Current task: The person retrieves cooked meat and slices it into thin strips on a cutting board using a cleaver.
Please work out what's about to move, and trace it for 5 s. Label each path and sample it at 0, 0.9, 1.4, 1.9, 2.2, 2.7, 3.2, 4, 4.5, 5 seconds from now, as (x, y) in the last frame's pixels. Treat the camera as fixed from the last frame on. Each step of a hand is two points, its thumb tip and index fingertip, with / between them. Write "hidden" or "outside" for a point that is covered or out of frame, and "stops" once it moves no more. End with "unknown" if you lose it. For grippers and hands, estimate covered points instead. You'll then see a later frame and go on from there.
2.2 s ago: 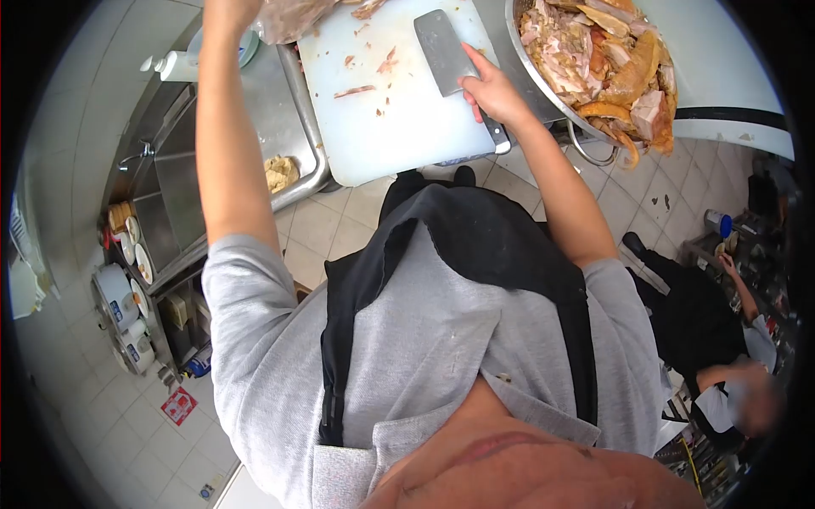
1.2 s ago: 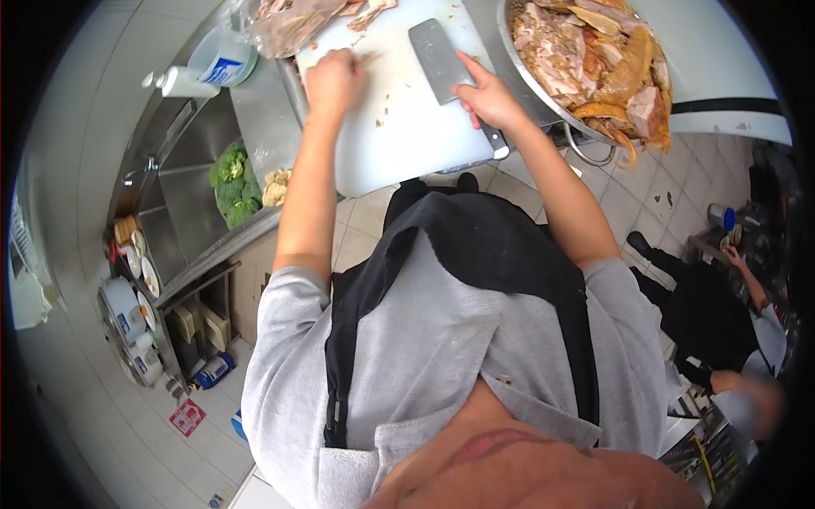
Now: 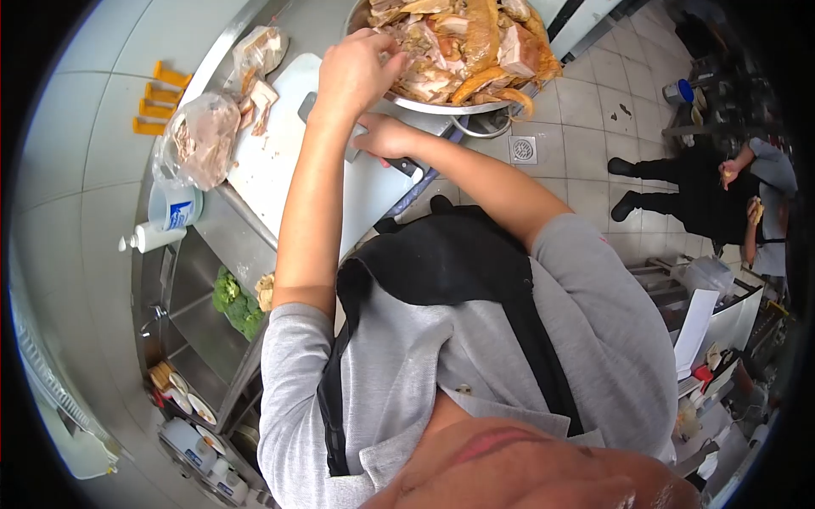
cleaver with black handle: (350, 143) (321, 109) (350, 137) (337, 124) (336, 124) (323, 115) (333, 129) (331, 135) (317, 158) (316, 163)
chunk of cooked pork with brown skin: (521, 48) (521, 48) (521, 48) (527, 53) (522, 39) (390, 89) (284, 157) (297, 160) stops
left hand: (402, 58)/(393, 52) (458, 36)/(444, 23) (413, 27)/(394, 13) (532, 68)/(525, 35) (529, 60)/(514, 33) outside/(480, 6) (261, 161)/(255, 154) (298, 172)/(280, 162) stops
right hand: (357, 145)/(346, 118) (346, 140)/(350, 135) (361, 145)/(348, 112) (355, 144)/(344, 111) (350, 144)/(343, 116) (345, 148)/(351, 150) (350, 146)/(344, 117) (353, 155)/(344, 126) (359, 175)/(343, 149) (358, 179)/(338, 155)

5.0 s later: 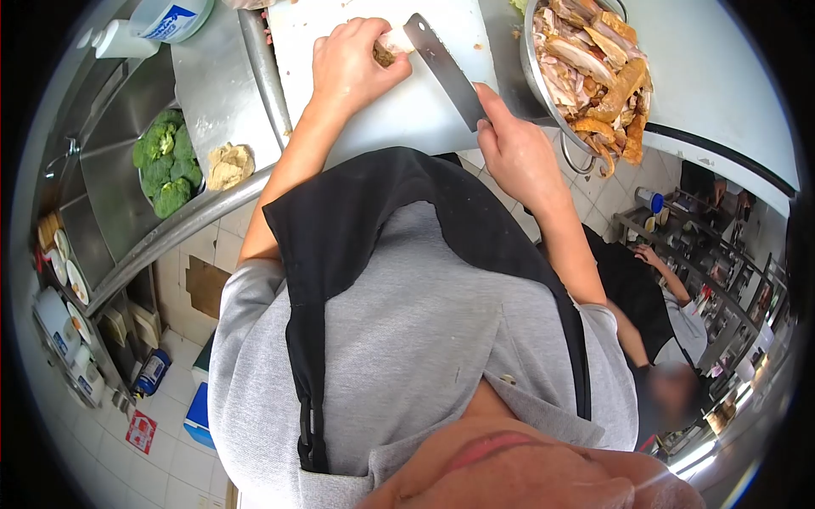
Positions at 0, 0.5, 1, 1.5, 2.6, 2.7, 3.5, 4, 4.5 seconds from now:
cleaver with black handle: (448, 75) (433, 62) (423, 64) (426, 72) (404, 70) (409, 40) (437, 11) outside (428, 49)
chunk of cooked pork with brown skin: (391, 46) (391, 44) (385, 47) (382, 49) (365, 68) (360, 67) (354, 67) (351, 68) (367, 43)
pinkish pork trimming: hidden hidden hidden (402, 38) (402, 38) (405, 16) hidden hidden hidden
left hand: (400, 56)/(387, 33) (401, 56)/(387, 33) (397, 57)/(382, 35) (391, 60)/(376, 38) (367, 87)/(361, 57) (361, 85)/(351, 57) (352, 88)/(336, 59) (346, 85)/(332, 56) (364, 49)/(353, 29)
right hand: (483, 127)/(479, 89) (472, 109)/(464, 73) (454, 101)/(447, 70) (456, 108)/(446, 73) (443, 110)/(428, 76) (447, 87)/(430, 55) outside outside (452, 85)/(449, 54)

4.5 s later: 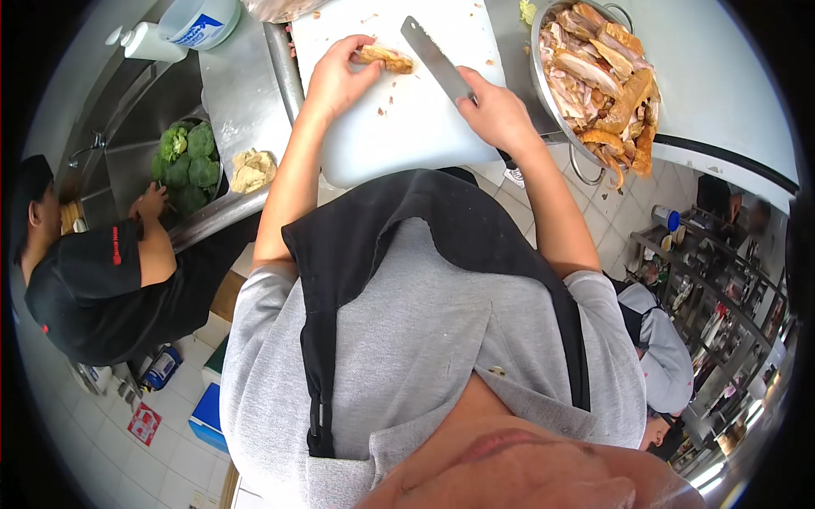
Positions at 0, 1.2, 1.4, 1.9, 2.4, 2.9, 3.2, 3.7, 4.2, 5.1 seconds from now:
cleaver with black handle: (441, 65) (445, 71) (445, 71) (431, 59) (427, 58) (423, 64) (440, 50) (435, 59) (427, 51) (422, 61)
chunk of cooked pork with brown skin: (385, 59) (402, 56) stops
left hand: (381, 64)/(371, 45) (388, 44)/(377, 45) stops
right hand: (464, 99)/(461, 70) (488, 107)/(459, 61) (487, 106)/(460, 60) (474, 90)/(442, 46) (461, 81)/(433, 40) (446, 88)/(422, 49) (475, 82)/(454, 38) (480, 81)/(444, 39) (472, 69)/(432, 31) (453, 86)/(429, 44)

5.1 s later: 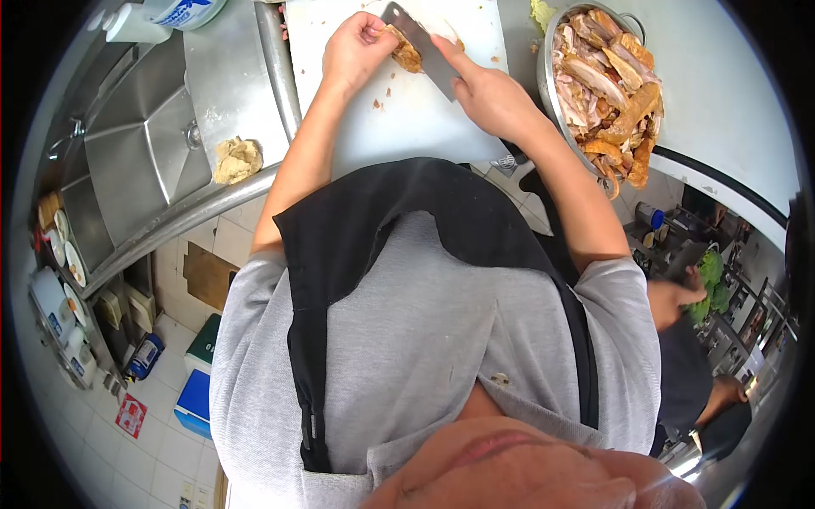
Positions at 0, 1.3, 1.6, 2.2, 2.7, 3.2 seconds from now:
cleaver with black handle: (428, 55) (439, 63) (437, 62) (436, 54) (433, 48) (408, 38)
right hand: (458, 85)/(437, 38) (474, 100)/(456, 49) (478, 92)/(449, 43) (482, 73)/(441, 28) (479, 68)/(436, 23) (445, 57)/(406, 20)

